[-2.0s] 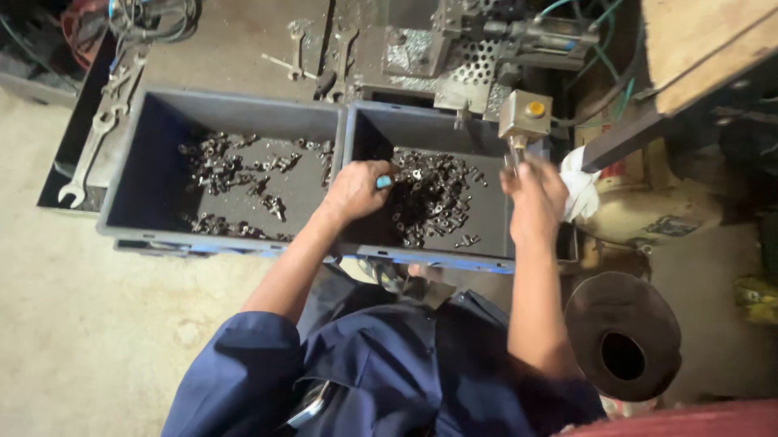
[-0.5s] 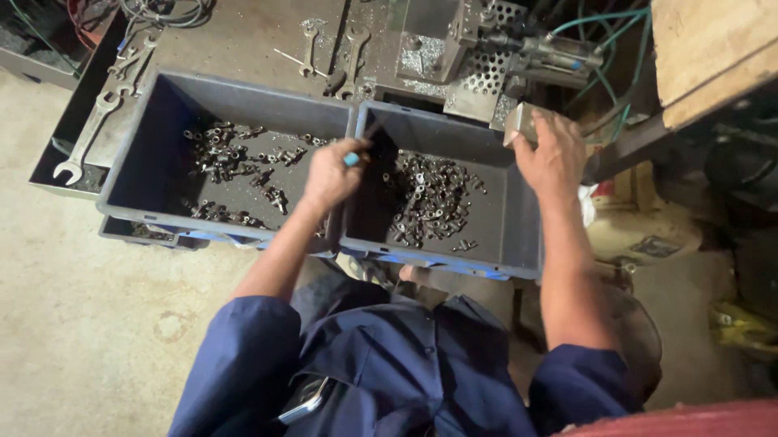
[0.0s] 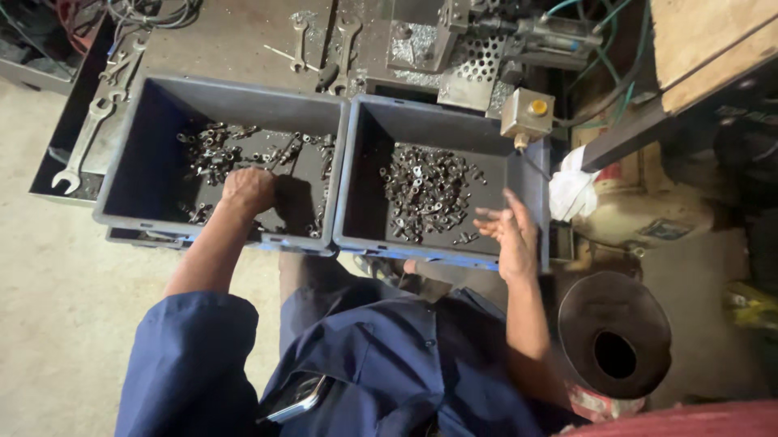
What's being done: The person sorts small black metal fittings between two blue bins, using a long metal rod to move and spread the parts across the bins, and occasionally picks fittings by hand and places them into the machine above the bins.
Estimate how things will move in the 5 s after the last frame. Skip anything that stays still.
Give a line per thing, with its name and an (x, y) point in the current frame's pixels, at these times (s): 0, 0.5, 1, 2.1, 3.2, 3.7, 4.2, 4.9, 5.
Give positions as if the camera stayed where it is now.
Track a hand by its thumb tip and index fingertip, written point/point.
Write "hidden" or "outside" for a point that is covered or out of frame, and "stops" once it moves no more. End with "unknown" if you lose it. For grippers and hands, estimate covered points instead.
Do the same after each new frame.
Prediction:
metal rod with blue handle: (272, 166) (270, 168) (275, 171) (390, 216) (456, 30) (442, 20) (382, 212) stops
small black metal fitting: hidden hidden hidden (419, 213) (538, 214) (539, 213) (494, 120) (486, 32) hidden
left hand: (269, 189)/(268, 190) (266, 187)/(265, 191) (279, 198)/(278, 193) (408, 199)/(411, 201) (436, 34)/(439, 23) (435, 42)/(438, 25) (378, 222)/(385, 202) stops
right hand: (509, 215)/(505, 194) (518, 210)/(508, 187) (554, 211)/(518, 189) (416, 219)/(421, 194) (536, 219)/(544, 210) (534, 220)/(546, 210) (510, 122)/(507, 115) (494, 14)/(493, 22) (490, 17)/(490, 21)

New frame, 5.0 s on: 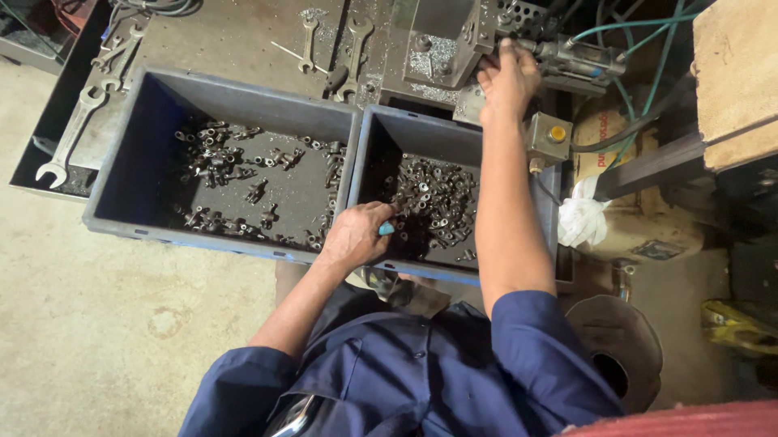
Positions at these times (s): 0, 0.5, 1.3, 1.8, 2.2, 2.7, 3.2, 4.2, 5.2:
metal rod with blue handle: (390, 226) (378, 186) (278, 177) (276, 180) (269, 143) (394, 183) (285, 129) (408, 159) (462, 45)
small black metal fitting: hidden hidden hidden hidden (295, 192) (408, 234) (516, 202) (550, 223) (544, 221)
left hand: (386, 233)/(393, 211) (380, 202)/(380, 183) (269, 204)/(267, 203) (271, 212)/(275, 204) (290, 183)/(286, 173) (403, 238)/(401, 224) (333, 162)/(333, 152) (401, 175)/(411, 154) (460, 54)/(444, 49)
right hand: (509, 34)/(508, 37) (541, 138)/(562, 118) (490, 248)/(524, 224) (483, 249)/(511, 225) (470, 243)/(485, 220) (404, 247)/(401, 228) (506, 209)/(515, 190) (541, 231)/(556, 219) (545, 228)/(553, 221)

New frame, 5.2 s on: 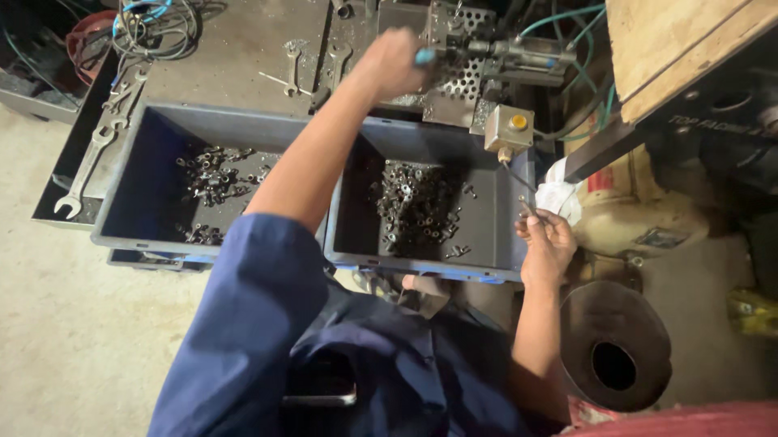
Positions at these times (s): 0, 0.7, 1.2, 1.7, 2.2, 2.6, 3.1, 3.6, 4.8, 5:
metal rod with blue handle: (428, 55) (382, 209) (382, 211) (380, 207) (267, 142) (247, 163) (251, 169) (321, 166) (370, 182) (372, 187)
small black metal fitting: (530, 212) (470, 70) hidden hidden hidden hidden hidden hidden hidden hidden
small black metal fitting: hidden hidden hidden hidden hidden hidden hidden (371, 205) (537, 217) (539, 217)
left hand: (427, 62)/(412, 60) (378, 221)/(383, 200) (377, 222)/(384, 197) (377, 215)/(383, 193) (266, 174)/(269, 163) (252, 196)/(251, 198) (261, 205)/(255, 203) (366, 199)/(363, 187) (365, 235)/(362, 180) (362, 230)/(365, 184)
right hand: (532, 219)/(539, 212) (479, 66)/(479, 67) (469, 47)/(470, 45) (506, 139)/(521, 116) (514, 228)/(542, 208) (512, 231)/(533, 214) (511, 231)/(528, 215) (411, 231)/(427, 198) (535, 226)/(545, 218) (540, 226)/(549, 221)

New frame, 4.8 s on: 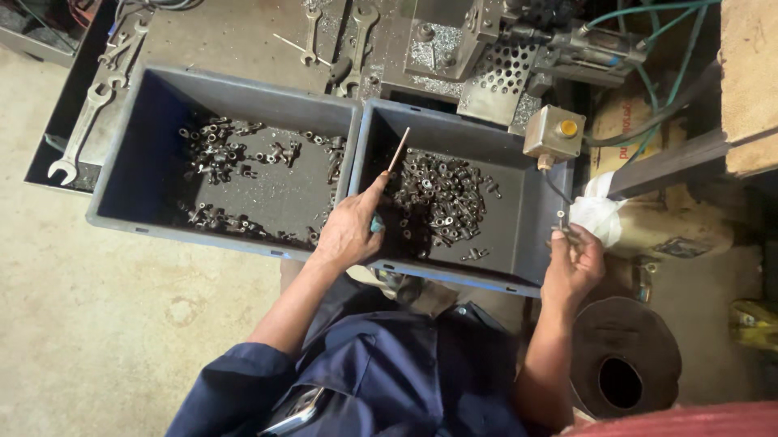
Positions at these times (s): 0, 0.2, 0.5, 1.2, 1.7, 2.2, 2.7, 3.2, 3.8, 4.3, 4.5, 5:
metal rod with blue handle: (389, 172) (391, 179) (384, 207) (487, 42) (421, 98) (397, 197) (399, 199) (400, 198) (400, 196) (399, 191) (380, 153) (289, 122)
small black metal fitting: (563, 225) (565, 225) (565, 233) (546, 219) (545, 219) (511, 81) (515, 37) hidden hidden hidden hidden hidden
left hand: (379, 228)/(381, 171) (377, 223)/(384, 175) (378, 217)/(389, 191) (455, 37)/(453, 36) (425, 109)/(424, 101) (391, 207)/(397, 187) (393, 209)/(399, 188) (393, 206)/(395, 191) (394, 207)/(397, 189) (396, 199)/(402, 181) (382, 170)/(381, 151) (282, 153)/(283, 154)
right hand: (559, 233)/(571, 226) (565, 234)/(575, 230) (562, 235)/(570, 232) (547, 228)/(554, 224) (547, 227)/(552, 222) (517, 78)/(523, 72) (525, 21)/(527, 24) (552, 116)/(567, 97) (526, 161)/(543, 144) (568, 172)/(593, 147) (495, 214)/(508, 193) (483, 242)/(492, 229)

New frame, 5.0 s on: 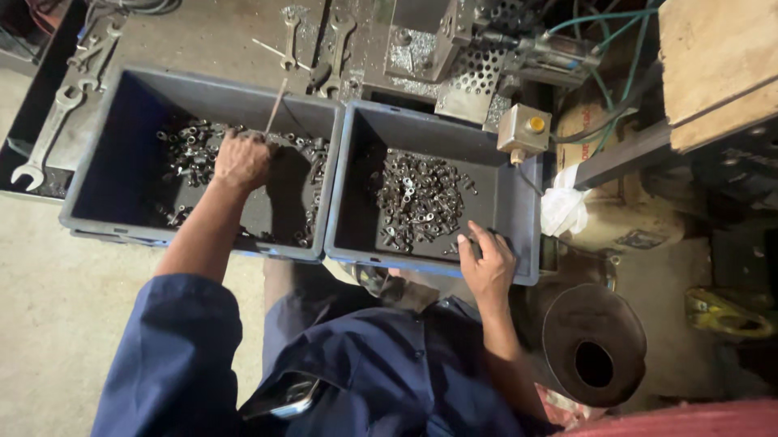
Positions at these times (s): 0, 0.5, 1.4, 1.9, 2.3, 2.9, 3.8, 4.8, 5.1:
metal rod with blue handle: (269, 126) (256, 129) (239, 120) (379, 176) (411, 182) (430, 87) (365, 182) (381, 193) (381, 193)
small black metal fitting: hidden hidden hidden (409, 214) (422, 216) (528, 218) (499, 173) hidden hidden
left hand: (261, 157)/(263, 158) (256, 156)/(254, 160) (275, 158)/(264, 149) (395, 226)/(399, 200) (413, 233)/(420, 183) (420, 99)/(423, 76) (368, 186)/(373, 175) (377, 200)/(384, 180) (376, 201)/(385, 177)
right hand: (463, 237)/(470, 223) (462, 238)/(470, 224) (457, 235)/(470, 218) (417, 214)/(415, 196) (426, 224)/(428, 203) (521, 224)/(533, 216) (506, 185)/(508, 177) (495, 56)/(497, 50) (535, 125)/(547, 111)

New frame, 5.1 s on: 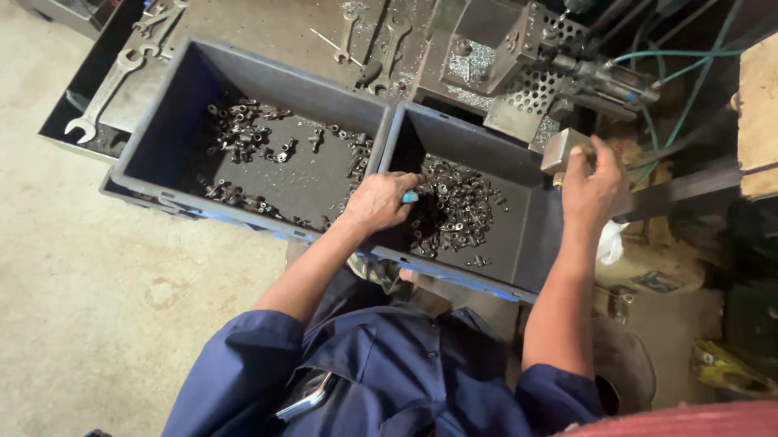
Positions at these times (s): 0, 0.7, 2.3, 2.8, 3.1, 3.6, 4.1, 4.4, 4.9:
metal rod with blue handle: (413, 195) (321, 88) hidden hidden (129, 142) (318, 105) (293, 107) (285, 101) (432, 176)
small black metal fitting: hidden hidden hidden hidden hidden hidden hidden (326, 142) (444, 219)
left hand: (408, 203)/(420, 181) (333, 117)/(333, 110) (71, 332)/(55, 333) (115, 385)/(103, 408) (157, 94)/(157, 74) (314, 131)/(315, 129) (309, 138)/(309, 132) (323, 130)/(312, 121) (443, 226)/(449, 204)
right hand: (577, 151)/(591, 139) (725, 261)/(767, 240) (683, 361)/(704, 344) (672, 360)/(688, 343) (653, 281)/(662, 265) (510, 259)/(519, 248) (502, 258)/(511, 248) (497, 253)/(507, 239) (446, 238)/(458, 209)

